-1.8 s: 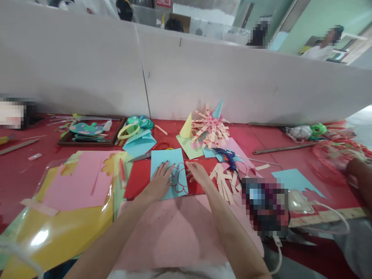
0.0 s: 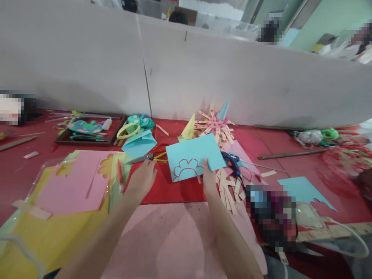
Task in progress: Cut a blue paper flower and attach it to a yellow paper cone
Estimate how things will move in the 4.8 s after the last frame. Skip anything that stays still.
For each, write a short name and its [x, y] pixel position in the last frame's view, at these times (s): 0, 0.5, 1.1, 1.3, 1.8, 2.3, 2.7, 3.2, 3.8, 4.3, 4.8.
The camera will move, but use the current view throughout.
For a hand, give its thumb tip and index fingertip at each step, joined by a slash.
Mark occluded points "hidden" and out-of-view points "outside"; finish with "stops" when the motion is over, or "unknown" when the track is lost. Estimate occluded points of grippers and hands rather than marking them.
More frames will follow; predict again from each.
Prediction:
blue paper with red flower drawing: [195, 158] [180, 170] stops
scissors with red and yellow handles: [151, 157] [158, 154] [156, 154] [157, 152] [158, 148] [169, 161] [181, 162] [214, 152] [211, 153] [214, 154] [211, 154]
left hand: [154, 167]/[157, 162] [155, 154]/[149, 153] [156, 153]/[151, 155] [154, 152]/[151, 154] [154, 151]/[151, 151] [171, 161]/[170, 161] [175, 166]/[178, 161] [164, 161]/[169, 154] [166, 159]/[164, 158] [170, 166]/[166, 161] [168, 163]/[171, 160]
right hand: [205, 158]/[202, 169] [189, 164]/[189, 170] [189, 165]/[188, 169] [190, 165]/[187, 170] [205, 162]/[206, 155] [186, 167]/[179, 159] [186, 166]/[184, 161] [214, 158]/[204, 157] [216, 156]/[202, 155] [219, 159]/[206, 156] unknown

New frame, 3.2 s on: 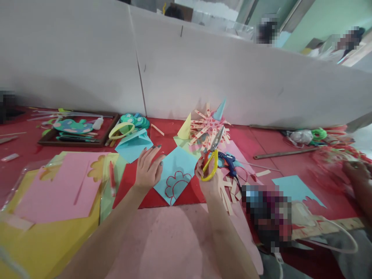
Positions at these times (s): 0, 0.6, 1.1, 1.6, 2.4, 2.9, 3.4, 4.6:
blue paper with red flower drawing: [174, 174] [174, 174] [174, 175] [175, 175] [169, 161] [161, 150] [175, 170] [180, 143]
scissors with red and yellow handles: [212, 154] [209, 155] [212, 156] [209, 157] [204, 158] [202, 161] [210, 165] [218, 160]
left hand: [159, 163]/[164, 156] [161, 161]/[159, 160] [165, 168]/[161, 162] [163, 165]/[167, 161] [157, 154]/[154, 149] [148, 150]/[145, 146] [163, 160]/[162, 155] [170, 157]/[168, 162]

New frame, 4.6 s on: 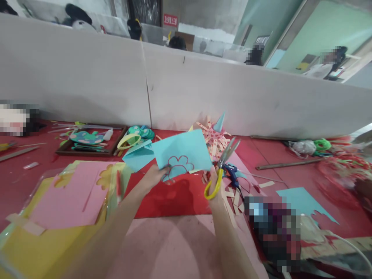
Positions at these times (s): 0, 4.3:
blue paper with red flower drawing: [183, 154] [174, 149]
scissors with red and yellow handles: [219, 170] [196, 179]
left hand: [174, 166]/[172, 171] [180, 173]/[177, 168]
right hand: [208, 166]/[209, 173] [191, 172]/[189, 187]

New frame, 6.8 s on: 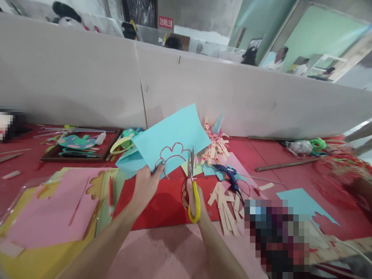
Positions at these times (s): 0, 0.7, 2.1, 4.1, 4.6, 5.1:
blue paper with red flower drawing: [173, 139] [168, 139] [162, 143] hidden hidden [173, 145]
scissors with red and yellow handles: [192, 184] [188, 187] [185, 189] stops
left hand: [164, 162]/[161, 174] [150, 155]/[146, 166] [171, 170]/[173, 175] unknown
right hand: [188, 178]/[185, 191] [183, 184]/[182, 195] [177, 188]/[179, 196] [182, 189]/[175, 195] stops

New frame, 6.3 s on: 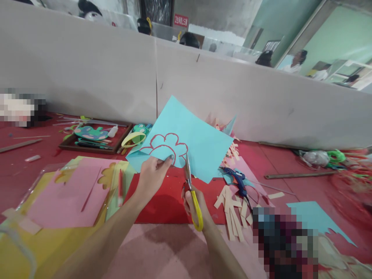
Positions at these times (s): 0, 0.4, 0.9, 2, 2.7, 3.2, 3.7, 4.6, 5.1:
blue paper with red flower drawing: [186, 142] [186, 141] [183, 142] [179, 145] [178, 148] [177, 148] [175, 140] [186, 145] [182, 144]
left hand: [172, 157]/[167, 169] [170, 156]/[166, 164] [167, 154]/[163, 162] [163, 152]/[163, 156] [162, 152]/[160, 158] [162, 152]/[160, 159] [168, 154]/[167, 158] [180, 168]/[177, 170] [160, 151]/[162, 148]

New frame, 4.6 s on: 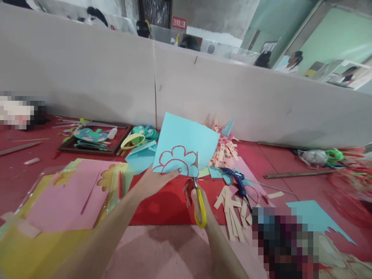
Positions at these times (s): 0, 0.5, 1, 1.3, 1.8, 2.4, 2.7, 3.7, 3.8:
blue paper with red flower drawing: [185, 146] [181, 145] [172, 152] [181, 154] [179, 157] [177, 158] [176, 158] [185, 152] [183, 152]
scissors with red and yellow handles: [196, 190] [192, 191] [191, 192] [187, 194] [184, 196] [184, 197] [184, 197] hidden hidden
left hand: [179, 169]/[177, 171] [159, 153]/[161, 150] [162, 164]/[159, 163] [160, 159]/[152, 167] [158, 159]/[150, 167] [156, 161]/[151, 168] [156, 160]/[150, 167] [186, 171]/[186, 162] [185, 170]/[185, 161]
right hand: [191, 189]/[184, 191] [184, 191]/[184, 195] [184, 190]/[184, 194] [179, 195]/[181, 198] [176, 199]/[181, 203] stops

